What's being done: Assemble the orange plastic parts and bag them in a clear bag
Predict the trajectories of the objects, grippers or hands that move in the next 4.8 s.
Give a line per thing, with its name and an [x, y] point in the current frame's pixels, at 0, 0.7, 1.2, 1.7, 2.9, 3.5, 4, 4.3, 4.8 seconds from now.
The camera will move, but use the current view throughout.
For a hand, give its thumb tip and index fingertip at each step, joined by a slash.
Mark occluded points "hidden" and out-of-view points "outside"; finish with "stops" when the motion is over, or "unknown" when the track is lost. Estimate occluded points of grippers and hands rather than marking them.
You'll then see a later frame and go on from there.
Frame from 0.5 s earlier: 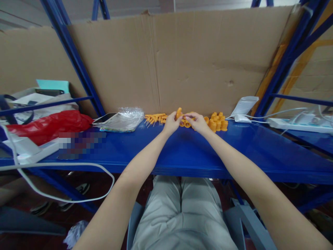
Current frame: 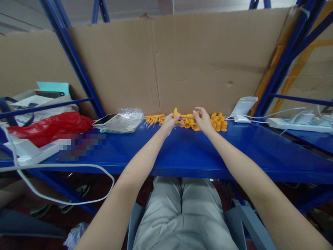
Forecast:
orange plastic corkscrew sleeve: [190, 116] [189, 115] [190, 115] [190, 116] [201, 115] [209, 115] [208, 130] stops
left hand: [180, 114]/[181, 114] [175, 118]/[178, 110] [175, 119]/[177, 111] unknown
right hand: [192, 111]/[191, 108] [190, 110]/[190, 115] [190, 118]/[189, 113] [191, 117]/[191, 113] [206, 115]/[201, 110] [206, 117]/[207, 112] [205, 129]/[206, 125] stops

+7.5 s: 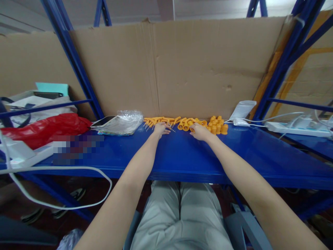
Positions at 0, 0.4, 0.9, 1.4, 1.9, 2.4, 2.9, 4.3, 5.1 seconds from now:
orange T-handle corkscrew: hidden [183, 121] [183, 121] [183, 120] [187, 117] [177, 117] [170, 117] [178, 117] [174, 117]
orange plastic corkscrew sleeve: hidden hidden hidden [192, 124] [194, 124] [186, 123] [183, 120] [192, 119] [188, 119]
left hand: [168, 126]/[167, 122] [172, 126]/[173, 122] [178, 133]/[181, 125] [178, 134]/[181, 125] [179, 135]/[181, 125] [176, 125]/[181, 117] [170, 121]/[174, 118] [180, 120]/[179, 108] [174, 121]/[174, 109]
right hand: [190, 132]/[188, 129] [186, 134]/[183, 127] [186, 131]/[184, 126] [190, 129]/[186, 127] [193, 125]/[189, 122] [189, 125]/[182, 124] [188, 121]/[184, 118] [196, 113]/[197, 121] [189, 115]/[192, 121]

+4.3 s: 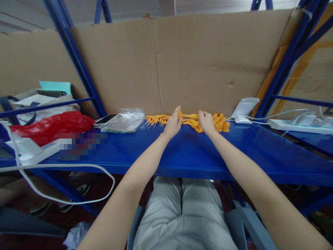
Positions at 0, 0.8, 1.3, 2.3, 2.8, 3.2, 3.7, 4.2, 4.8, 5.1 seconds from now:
orange T-handle corkscrew: [180, 115] [175, 115] [175, 115] stops
orange plastic corkscrew sleeve: [194, 117] [190, 117] [191, 118] [192, 118] [195, 117] [203, 110] [207, 115] [216, 130] [218, 133] [218, 132]
left hand: [182, 117]/[180, 106] [175, 118]/[176, 106] [175, 120]/[175, 108] stops
right hand: [198, 110]/[199, 119] [190, 112]/[194, 119] [192, 122]/[191, 116] [193, 122]/[189, 116] [201, 118]/[195, 114] [201, 112]/[203, 108] [203, 116]/[206, 112] [212, 127]/[213, 122] [212, 130]/[214, 124] [214, 127]/[215, 124]

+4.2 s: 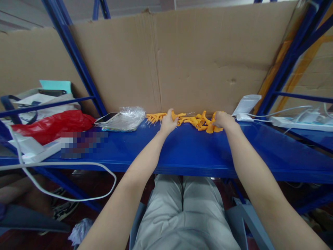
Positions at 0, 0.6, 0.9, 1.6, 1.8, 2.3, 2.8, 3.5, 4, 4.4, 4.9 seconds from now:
orange T-handle corkscrew: [175, 115] [176, 116] [176, 116] [180, 115] [183, 114] [192, 114] [191, 114] [177, 110] [169, 116] stops
left hand: [176, 118]/[173, 110] [177, 119]/[174, 109] [178, 119]/[174, 109] [180, 119]/[180, 109] [181, 118]/[181, 108] [194, 126]/[192, 126] [195, 125]/[192, 127] [177, 114]/[176, 118] [169, 121]/[169, 119] [169, 120]/[170, 118] [174, 124]/[177, 117]
right hand: [213, 125]/[214, 120] [213, 128]/[215, 122] [215, 125]/[216, 122] [189, 121]/[190, 125] [184, 124]/[191, 127] [188, 118]/[195, 122] [186, 118]/[192, 121] [194, 122]/[191, 120] [193, 131]/[191, 128] [191, 130]/[186, 128] [190, 130]/[186, 128]

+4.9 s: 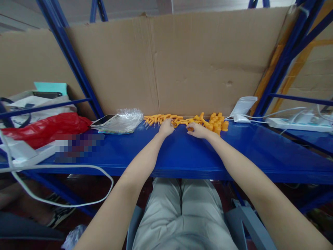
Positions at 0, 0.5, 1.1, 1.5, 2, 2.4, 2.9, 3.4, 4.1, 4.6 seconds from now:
orange corkscrew with sleeve: [176, 122] [176, 122] [176, 119] [185, 113] [185, 113] [186, 116] [186, 116] [186, 117] [183, 118] [182, 116]
left hand: [172, 126]/[174, 119] [174, 129]/[177, 123] [174, 119]/[173, 119] [187, 122]/[186, 120] [176, 118]/[178, 111] [177, 119]/[178, 109] [178, 119]/[179, 111] [179, 120]/[179, 111] [173, 119]/[176, 111] [172, 118]/[174, 110]
right hand: [188, 132]/[184, 129] [189, 132]/[184, 130] [186, 131]/[183, 128] [185, 113]/[183, 121] [191, 113]/[194, 117] [192, 111]/[196, 117] [192, 108]/[196, 117] unknown

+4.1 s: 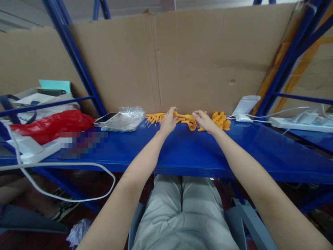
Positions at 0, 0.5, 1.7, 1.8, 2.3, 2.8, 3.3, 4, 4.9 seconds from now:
left hand: [175, 118]/[178, 110] [174, 117]/[176, 108] [178, 120]/[181, 112] [179, 121]/[181, 113] [179, 118]/[181, 106] [181, 118]/[180, 106] [180, 121]/[180, 110] [179, 117]/[185, 104] [182, 122]/[177, 111]
right hand: [191, 112]/[192, 115] [191, 115]/[191, 113] [192, 121]/[190, 118] stops

